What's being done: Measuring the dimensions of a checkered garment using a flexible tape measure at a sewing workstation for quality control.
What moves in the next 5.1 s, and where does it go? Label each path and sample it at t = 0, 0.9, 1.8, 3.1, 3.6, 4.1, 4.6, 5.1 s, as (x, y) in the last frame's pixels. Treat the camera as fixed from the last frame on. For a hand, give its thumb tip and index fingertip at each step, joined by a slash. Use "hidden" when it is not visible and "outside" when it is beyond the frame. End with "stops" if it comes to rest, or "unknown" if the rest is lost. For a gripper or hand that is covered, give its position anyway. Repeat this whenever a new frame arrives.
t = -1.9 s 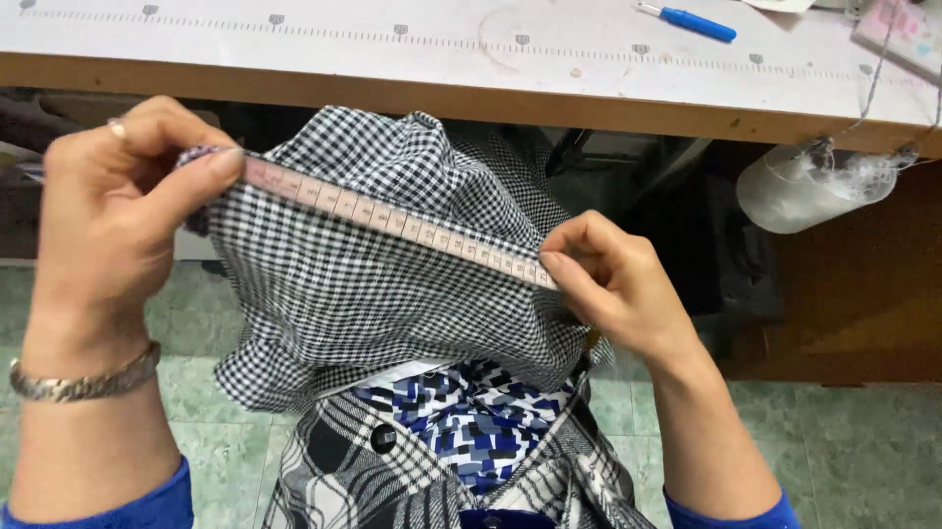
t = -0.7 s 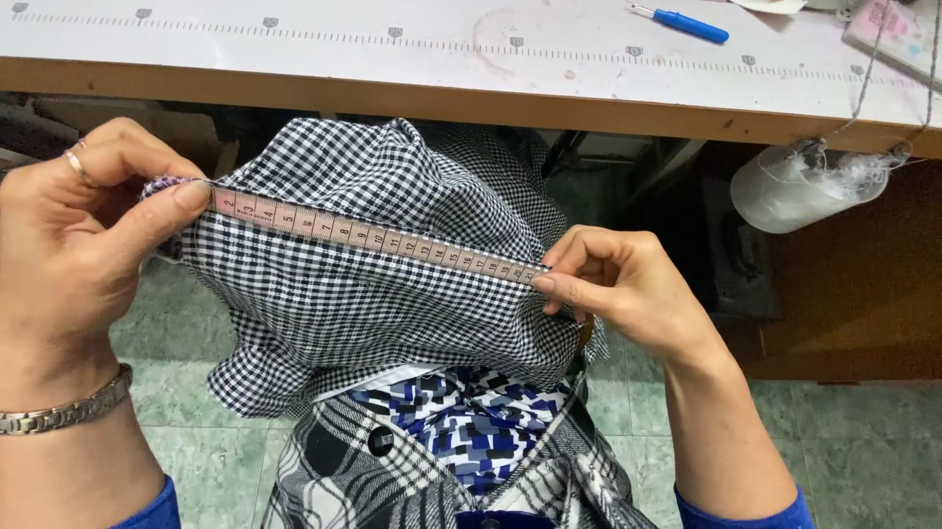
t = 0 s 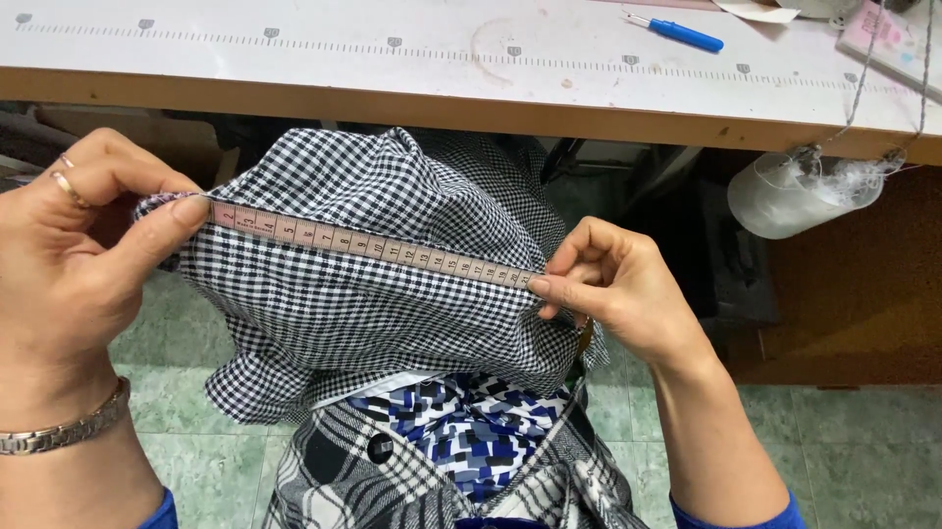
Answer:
black-and-white checkered garment: (377, 270) (399, 281) (467, 266) (408, 283) (404, 278) (395, 278) (412, 274) (400, 272)
flexible tape measure: (371, 245) (401, 248) (529, 273) (408, 282) (396, 269) (400, 271) (393, 268) (391, 266)
left hand: (203, 194)/(191, 198) (247, 177)/(226, 139) (463, 230)/(463, 226) (220, 213)/(227, 218) (232, 229)/(239, 230) (237, 240)/(233, 232) (234, 247)/(223, 239) (235, 240)/(222, 242)
right hand: (533, 285)/(557, 279) (524, 283)/(529, 291) (589, 276)/(578, 280) (575, 297)/(579, 291) (529, 307)/(519, 288) (539, 305)/(550, 306) (535, 291)/(560, 305) (534, 290)/(525, 263)

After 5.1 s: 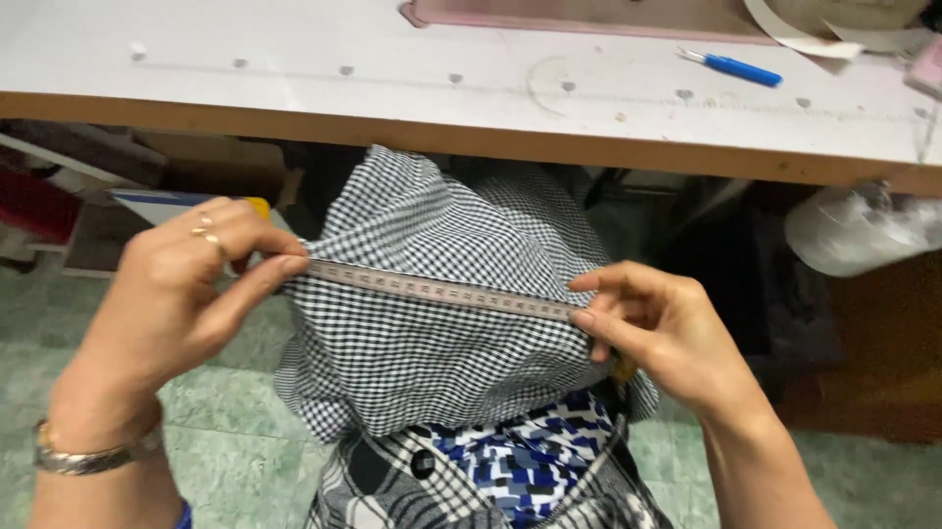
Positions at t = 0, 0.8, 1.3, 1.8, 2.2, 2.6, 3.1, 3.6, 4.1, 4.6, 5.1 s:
black-and-white checkered garment: (449, 297) (449, 267) (523, 302) (516, 298) (510, 298) (519, 298) (499, 295) (491, 293) (490, 291) stops
flexible tape measure: (440, 291) (441, 289) (592, 304) (557, 309) (547, 307) (543, 307) (518, 306) (496, 307) (486, 300) (533, 310) (523, 301)
left hand: (306, 262)/(294, 263) (577, 317)/(582, 283) (544, 273)/(537, 280) (509, 263)/(502, 257) (498, 260)/(492, 256) (439, 247)/(428, 248) (407, 259)/(401, 259) (404, 257)/(395, 258) (406, 255)/(396, 254) (400, 276)/(395, 276) (393, 273)/(388, 271)
right hand: (576, 320)/(568, 293) (578, 309)/(579, 313) (656, 307)/(639, 306) (607, 340)/(616, 334) (602, 340)/(603, 342) (658, 337)/(670, 338) (631, 354)/(624, 346) (596, 373)/(588, 367) (573, 358)/(567, 342) (671, 350)/(680, 367) (659, 337)/(675, 350)

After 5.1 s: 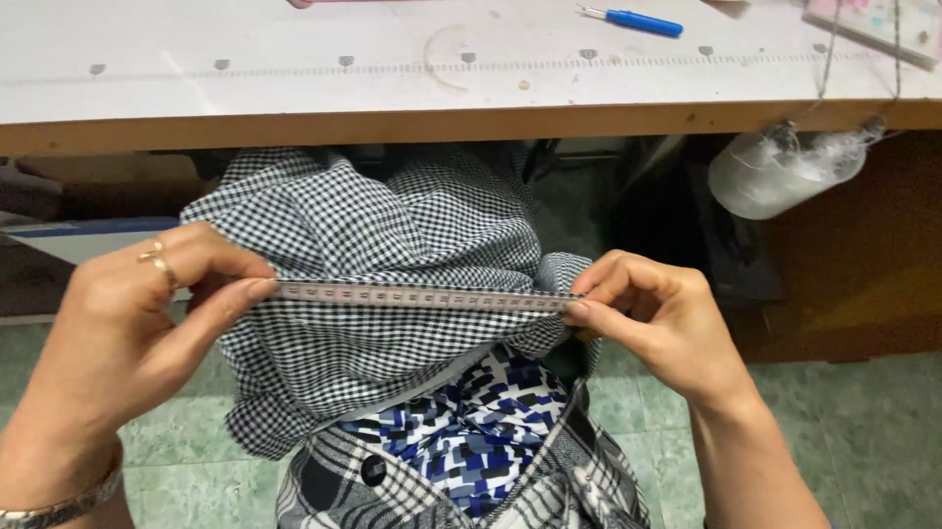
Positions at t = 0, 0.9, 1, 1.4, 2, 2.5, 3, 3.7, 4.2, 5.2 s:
black-and-white checkered garment: (383, 287) (385, 287) (387, 288) (379, 283) (429, 274) (387, 285) (378, 288) stops
flexible tape measure: (424, 297) (414, 292) (415, 286) (401, 265) (466, 279) (396, 289) (381, 291) (387, 286) (377, 289) (380, 290)
left hand: (272, 288)/(268, 286) (273, 284)/(265, 271) (275, 265)/(262, 256) (544, 315)/(541, 275) (372, 213)/(366, 215) (282, 259)/(279, 265) (268, 267)/(266, 272) (262, 272)/(261, 274) (243, 266)/(242, 271) (242, 270)/(244, 275)
right hand: (573, 312)/(589, 323) (557, 307)/(551, 308) (554, 310)/(548, 311) (543, 303)/(538, 300) (552, 326)/(544, 333) (505, 315)/(504, 316) (484, 317)/(484, 318) (485, 306)/(486, 293) (506, 317)/(495, 315) (503, 289)/(508, 296)

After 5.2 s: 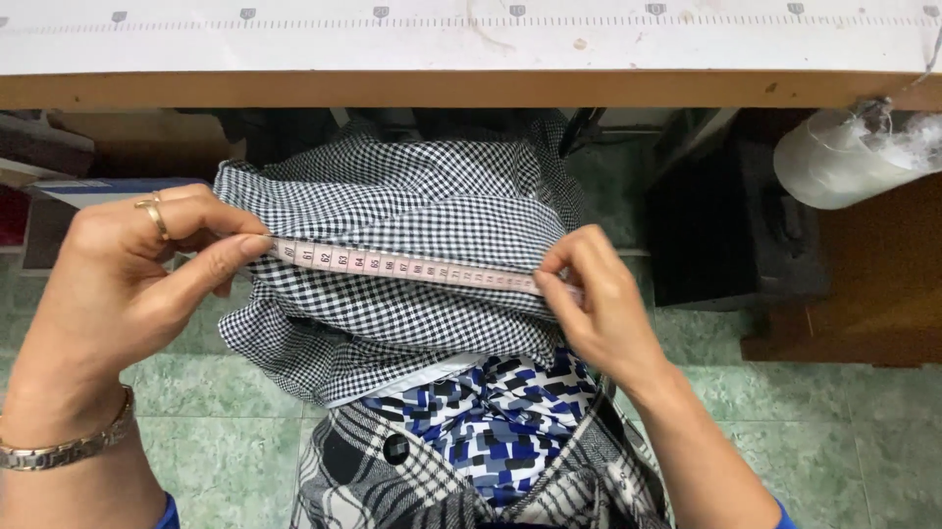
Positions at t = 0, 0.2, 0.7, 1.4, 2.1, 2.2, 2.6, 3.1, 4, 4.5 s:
black-and-white checkered garment: (400, 267) (400, 270) (406, 265) (408, 265) (407, 265) (407, 269) (420, 275) (422, 273) (418, 259) (412, 261)
flexible tape measure: (409, 269) (416, 279) (409, 265) (415, 266) (406, 273) (410, 276) (448, 283) (436, 282) (435, 270) (429, 277)
left hand: (265, 241)/(267, 246) (259, 238)/(261, 241) (268, 229)/(273, 233) (270, 232)/(273, 235) (269, 233)/(274, 234) (271, 241)/(276, 241) (277, 266)/(276, 267) (277, 266)/(276, 270) (274, 258)/(271, 259) (274, 260)/(271, 261)
right hand: (540, 273)/(545, 280) (564, 280)/(569, 278) (539, 300)/(542, 295) (546, 308)/(556, 299) (532, 321)/(539, 328) (538, 314)/(549, 327) (603, 307)/(615, 317) (583, 294)/(604, 306) (575, 281)/(569, 283) (568, 291)/(576, 303)

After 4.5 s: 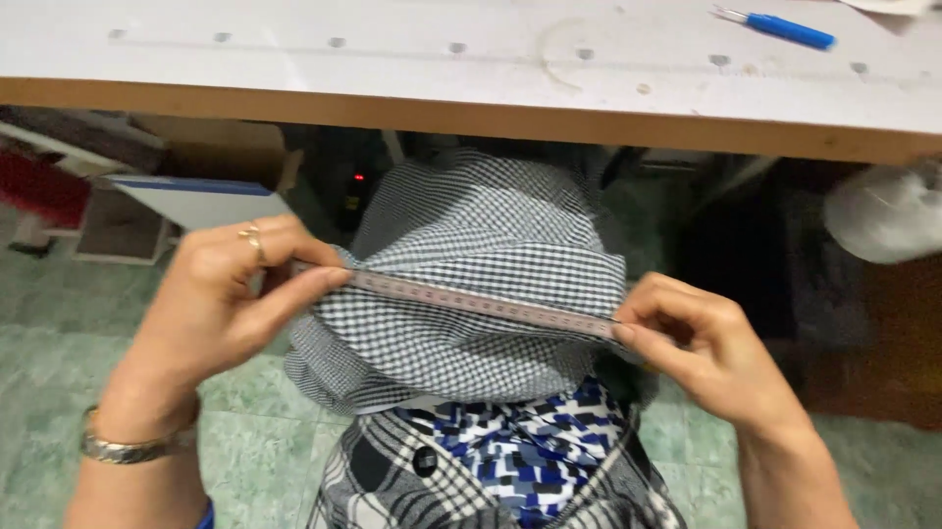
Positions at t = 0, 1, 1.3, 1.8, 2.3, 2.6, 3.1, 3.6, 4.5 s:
black-and-white checkered garment: (468, 287) (549, 263) (534, 290) (523, 288) (515, 285) (485, 309) (468, 310) (468, 304) (447, 304)
flexible tape measure: (483, 304) (499, 260) (567, 322) (527, 324) (502, 313) (456, 315) (459, 306) (447, 298) (455, 315)
left hand: (345, 276)/(340, 276) (611, 318)/(590, 320) (484, 270)/(484, 268) (435, 274)/(427, 273) (385, 257)/(384, 255) (265, 274)/(257, 270) (314, 267)/(316, 278) (311, 274)/(314, 277) (286, 288)/(287, 290)
right hand: (615, 329)/(623, 342) (623, 321)/(621, 327) (649, 348)/(632, 354) (620, 328)/(605, 321) (623, 308)/(614, 302) (635, 313)/(632, 317) (585, 340)/(588, 340) (575, 326)/(568, 331) (608, 338)/(618, 351)

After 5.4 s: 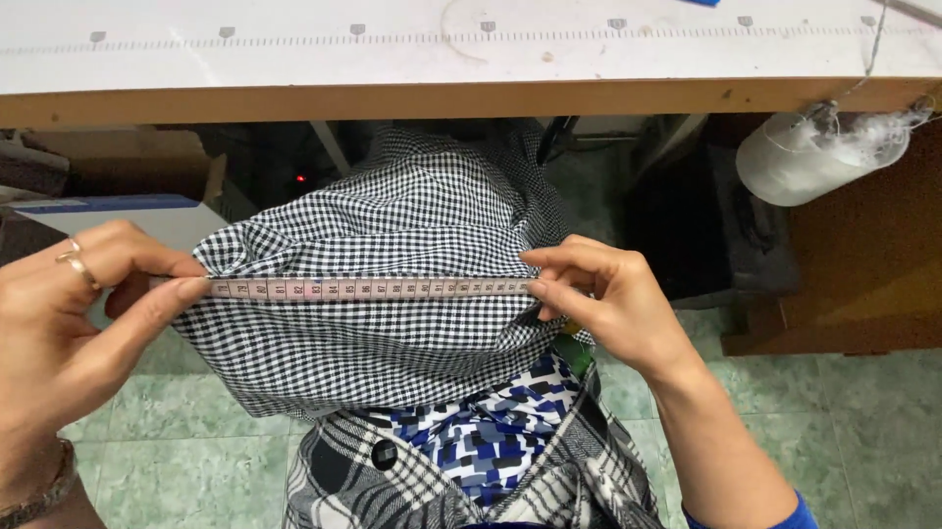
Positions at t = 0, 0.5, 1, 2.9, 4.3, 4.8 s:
black-and-white checkered garment: (386, 282) (402, 276) (421, 267) (375, 337) (366, 316) (388, 302)
flexible tape measure: (371, 288) (380, 266) (402, 253) (375, 263) (393, 315) (408, 286)
left hand: (202, 274)/(198, 281) (233, 236)/(226, 223) (533, 285)/(528, 288) (180, 260)/(183, 270) (185, 315)/(180, 316) (242, 294)/(252, 294)
right hand: (533, 288)/(518, 264) (523, 286)/(517, 291) (539, 284)/(530, 285) (566, 278)/(547, 278) (590, 298)/(589, 303) (562, 283)/(571, 289)

